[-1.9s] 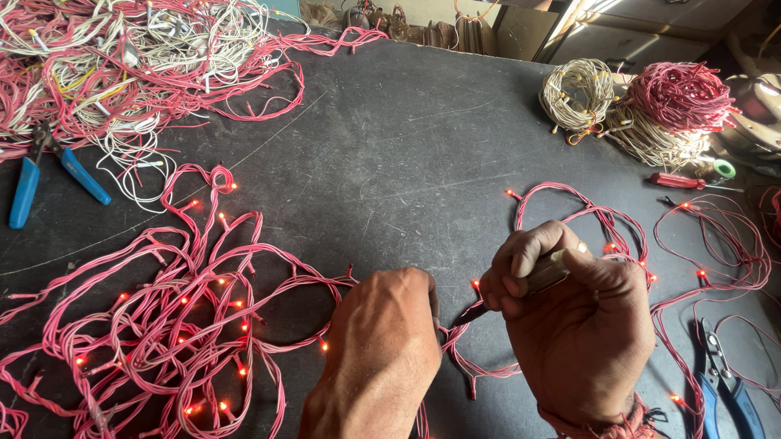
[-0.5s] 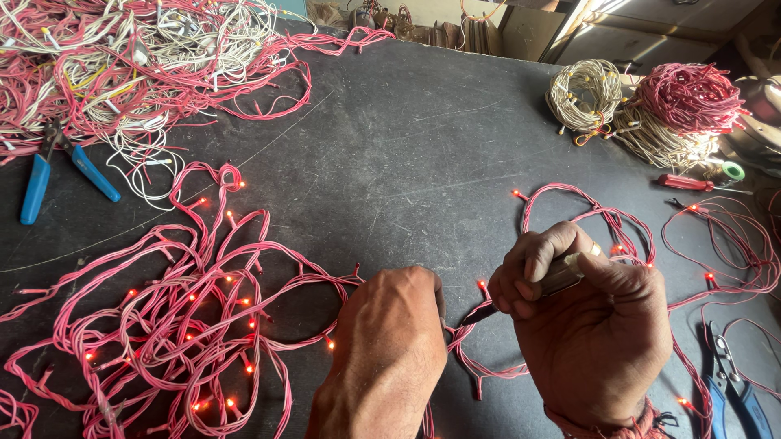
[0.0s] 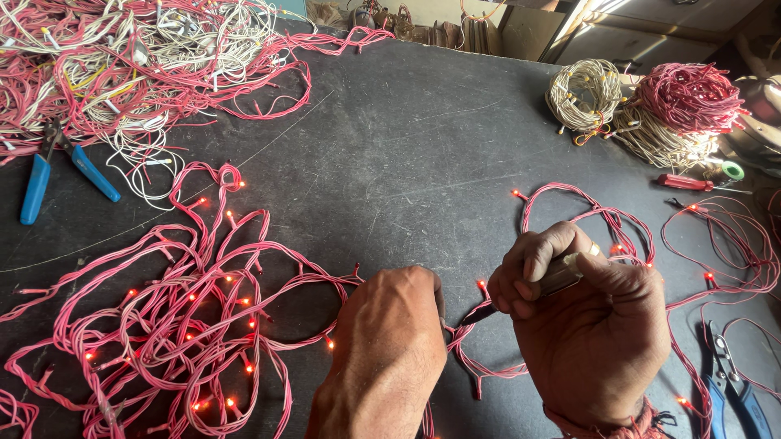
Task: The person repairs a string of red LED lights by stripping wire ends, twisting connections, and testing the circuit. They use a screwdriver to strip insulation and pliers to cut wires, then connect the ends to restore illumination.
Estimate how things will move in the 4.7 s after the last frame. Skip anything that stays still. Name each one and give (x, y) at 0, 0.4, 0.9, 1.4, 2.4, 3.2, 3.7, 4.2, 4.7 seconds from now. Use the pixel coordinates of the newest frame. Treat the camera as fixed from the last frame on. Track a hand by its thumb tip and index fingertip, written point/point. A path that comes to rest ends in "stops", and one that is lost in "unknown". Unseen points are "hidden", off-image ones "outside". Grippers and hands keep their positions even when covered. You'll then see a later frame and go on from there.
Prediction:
left hand: (424, 312)/(424, 308) (422, 316)/(421, 308) (421, 317)/(423, 315) (421, 322)/(426, 320) (421, 324)/(422, 325) (422, 327)/(423, 324) (423, 326)/(424, 323) (418, 322)/(420, 319) (419, 319)/(421, 316)

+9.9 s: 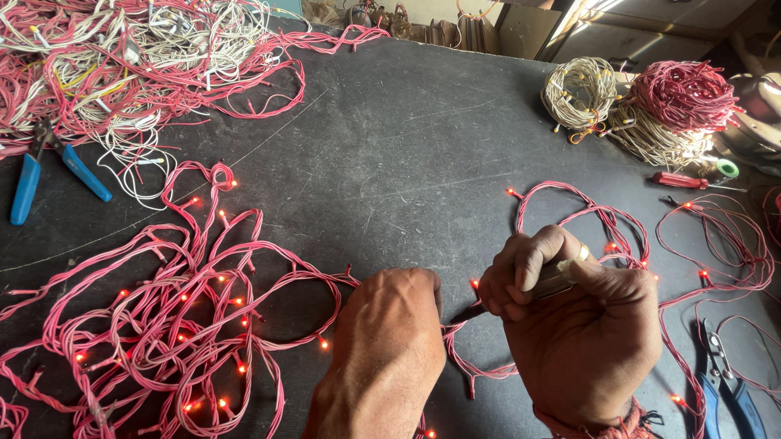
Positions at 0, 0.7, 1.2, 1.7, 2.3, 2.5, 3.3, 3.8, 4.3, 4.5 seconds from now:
metal-handled screwdriver with dark tip: (538, 285) (538, 285) (539, 285) (539, 287) (541, 287) (540, 286) (557, 280) (546, 283) stops
left hand: (418, 302)/(421, 313) (415, 304)/(420, 315) (417, 305)/(419, 316) (420, 306)/(420, 315) (420, 304)/(420, 317) (420, 304)/(418, 319) (418, 311)/(417, 319) (420, 317)/(418, 321) stops
right hand: (601, 267)/(535, 287) (602, 264)/(531, 284) (603, 262)/(534, 283) (603, 269)/(534, 287) (605, 267)/(533, 285) (604, 268)/(535, 285) (624, 261)/(553, 279) (610, 265)/(538, 284) (604, 265)/(535, 286) (603, 266)/(531, 285)

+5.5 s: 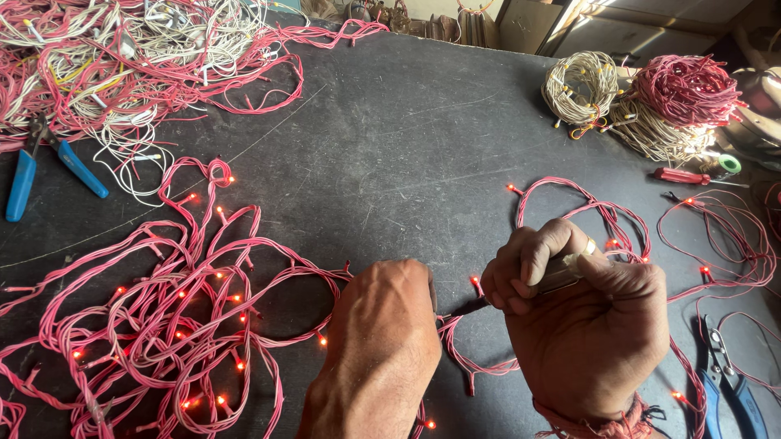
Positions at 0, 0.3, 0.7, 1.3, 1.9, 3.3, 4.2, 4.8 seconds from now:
metal-handled screwdriver with dark tip: (544, 279) (543, 281) (538, 282) (539, 282) (536, 283) (518, 383) (583, 266) (561, 270)
pink-wired string of red LED lights: hidden hidden hidden (446, 328) (448, 329) (439, 329) (475, 269) (474, 262)
right hand: (609, 260)/(537, 282) (606, 261)/(534, 280) (602, 260)/(534, 281) (604, 262)/(532, 281) (595, 265)/(529, 280) outside/(389, 430) (513, 262)/(506, 249) (510, 250)/(501, 253)

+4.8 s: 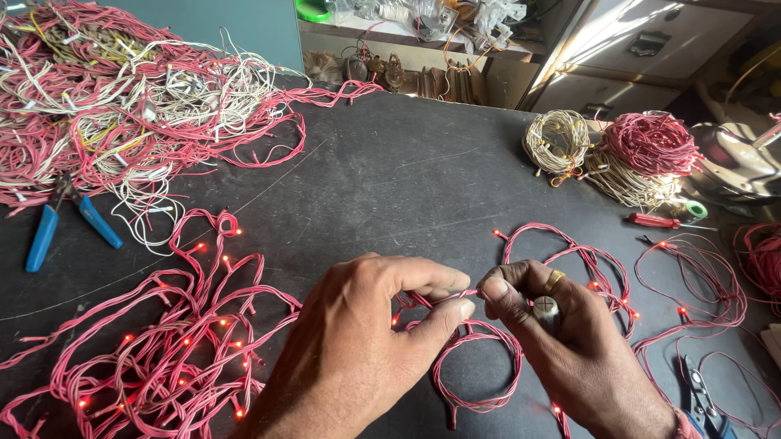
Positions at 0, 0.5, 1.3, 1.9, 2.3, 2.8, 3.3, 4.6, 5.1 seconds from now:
metal-handled screwdriver with dark tip: (545, 313) (544, 317) (539, 323) (541, 322) (537, 318) (539, 337) (536, 322) (537, 340) (527, 351)
pink-wired string of red LED lights: (465, 305) (461, 319) stops
left hand: (464, 307)/(455, 293) (454, 296)/(441, 293) (457, 296)/(446, 291) (460, 294)/(448, 289) (456, 291)/(446, 285) (459, 295)/(447, 289) (456, 294)/(446, 287) (456, 290)/(444, 282) (461, 284)/(452, 283)
right hand: (497, 294)/(489, 296) (490, 300)/(485, 301) (490, 301)/(488, 311) (493, 296)/(486, 306) (493, 301)/(487, 319) (490, 309)/(481, 309) (492, 301)/(473, 316) (486, 310)/(484, 296) (499, 292)/(481, 320)

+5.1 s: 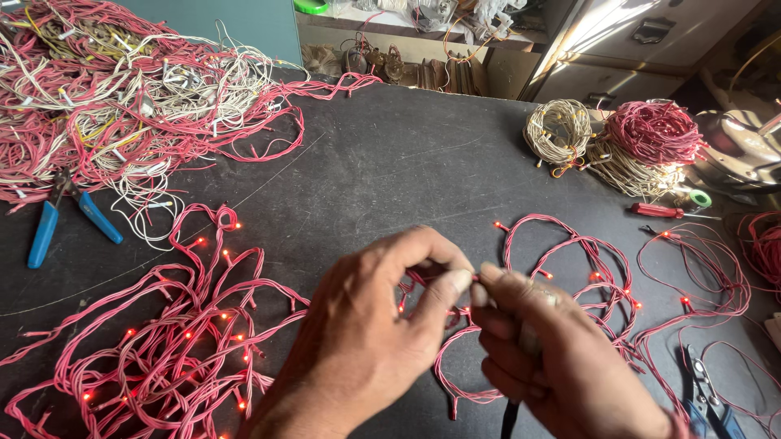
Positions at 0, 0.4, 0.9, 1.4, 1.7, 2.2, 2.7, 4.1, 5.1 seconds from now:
metal-handled screwdriver with dark tip: (527, 341) (565, 312) (569, 295) (570, 316) (562, 312) (559, 313) (574, 311) (601, 289) (538, 324)
pink-wired string of red LED lights: (464, 312) (464, 313) (455, 313) (460, 314) (464, 312) (464, 312) (473, 316) (451, 324) (448, 322)
left hand: (460, 275)/(451, 275) (456, 281)/(451, 289) (446, 284)/(449, 291) (456, 288)/(459, 286) (459, 294)/(454, 290) (462, 292)/(456, 291) (472, 298)/(469, 296) (441, 314)/(439, 306) (456, 282)/(453, 275)
right hand: (499, 284)/(481, 311) (504, 290)/(492, 286) (500, 285)/(500, 282) (490, 310)/(484, 269) (497, 299)/(491, 274) (491, 307)/(484, 281) (505, 308)/(499, 289) (540, 287)/(536, 263) (467, 307)/(466, 286)

